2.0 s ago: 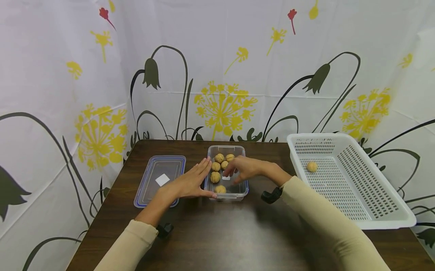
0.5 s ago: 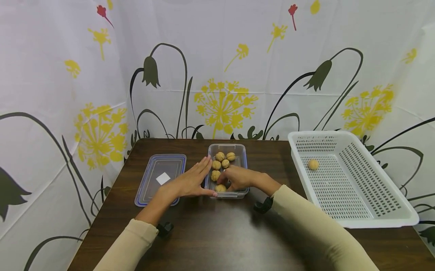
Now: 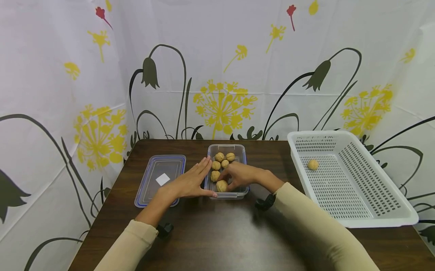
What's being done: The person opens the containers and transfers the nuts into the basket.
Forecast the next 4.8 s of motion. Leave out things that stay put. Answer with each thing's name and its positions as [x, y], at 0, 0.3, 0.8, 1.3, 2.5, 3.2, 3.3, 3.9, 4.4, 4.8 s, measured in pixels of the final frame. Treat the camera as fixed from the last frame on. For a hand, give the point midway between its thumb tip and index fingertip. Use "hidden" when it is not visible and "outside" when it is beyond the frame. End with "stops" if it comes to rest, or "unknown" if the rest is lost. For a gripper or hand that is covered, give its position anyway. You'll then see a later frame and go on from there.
walnut: [222, 186] [225, 180] [233, 169] [247, 163] [288, 153] [316, 151] [318, 153] [325, 163] [325, 168] [326, 170]
right hand: [213, 185] [216, 179] [225, 169] [239, 163] [278, 153] [307, 153] [309, 154] [314, 164] [314, 167] [315, 162]

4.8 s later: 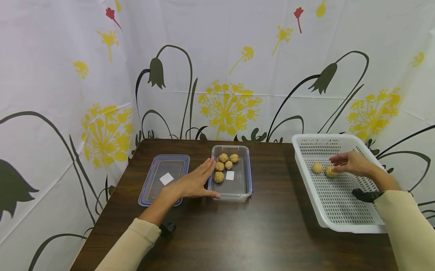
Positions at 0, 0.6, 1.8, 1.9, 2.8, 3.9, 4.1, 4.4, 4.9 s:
right hand: [319, 165] [312, 154] [268, 150] [264, 151] [230, 165] [215, 175] [214, 176] [212, 177] [211, 180]

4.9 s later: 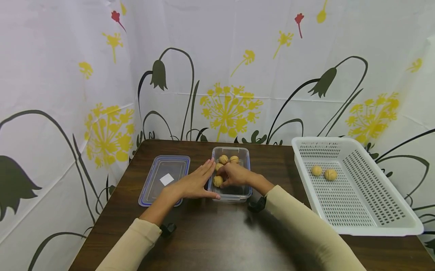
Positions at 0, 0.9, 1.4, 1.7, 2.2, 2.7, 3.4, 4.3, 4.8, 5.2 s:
walnut: [217, 181] [219, 180] [229, 175] [236, 172] [254, 167] [279, 161] [312, 157] [319, 180] [319, 184] [321, 184]
right hand: [211, 181] [212, 180] [221, 175] [228, 172] [246, 167] [271, 163] [303, 159] [309, 181] [309, 183] [305, 170]

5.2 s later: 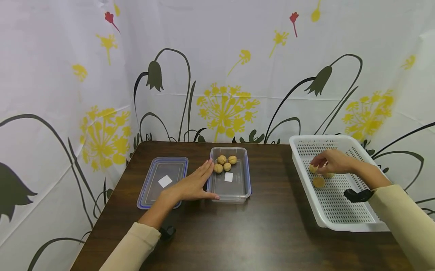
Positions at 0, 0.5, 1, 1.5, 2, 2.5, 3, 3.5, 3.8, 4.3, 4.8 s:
walnut: [218, 169] [218, 169] [218, 169] [218, 169] [218, 169] [218, 169] [217, 173] [217, 174] [219, 174] [223, 172] [232, 171]
right hand: [303, 168] [275, 156] [246, 155] [227, 159] [217, 164] [213, 169] [212, 175] [211, 177] [212, 174] [216, 172] [224, 171]

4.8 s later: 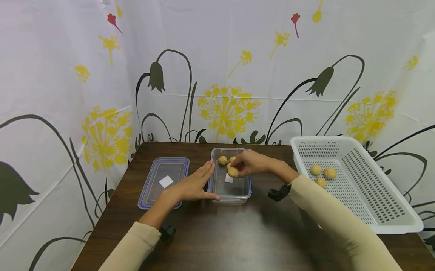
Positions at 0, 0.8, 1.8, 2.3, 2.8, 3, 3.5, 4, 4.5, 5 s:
walnut: [232, 172] [260, 166] [310, 162] [322, 170] [323, 174] stops
right hand: [224, 171] [252, 167] [300, 164] [311, 170] [314, 174] [314, 175] [313, 175] [307, 164] [290, 157] [270, 157]

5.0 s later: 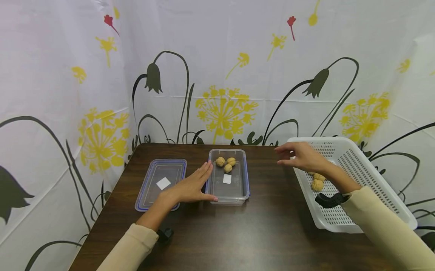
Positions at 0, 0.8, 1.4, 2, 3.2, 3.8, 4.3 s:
walnut: [228, 168] [228, 168] [228, 168] [224, 169] [219, 174] stops
right hand: [267, 158] [229, 165] [219, 174] [218, 174] stops

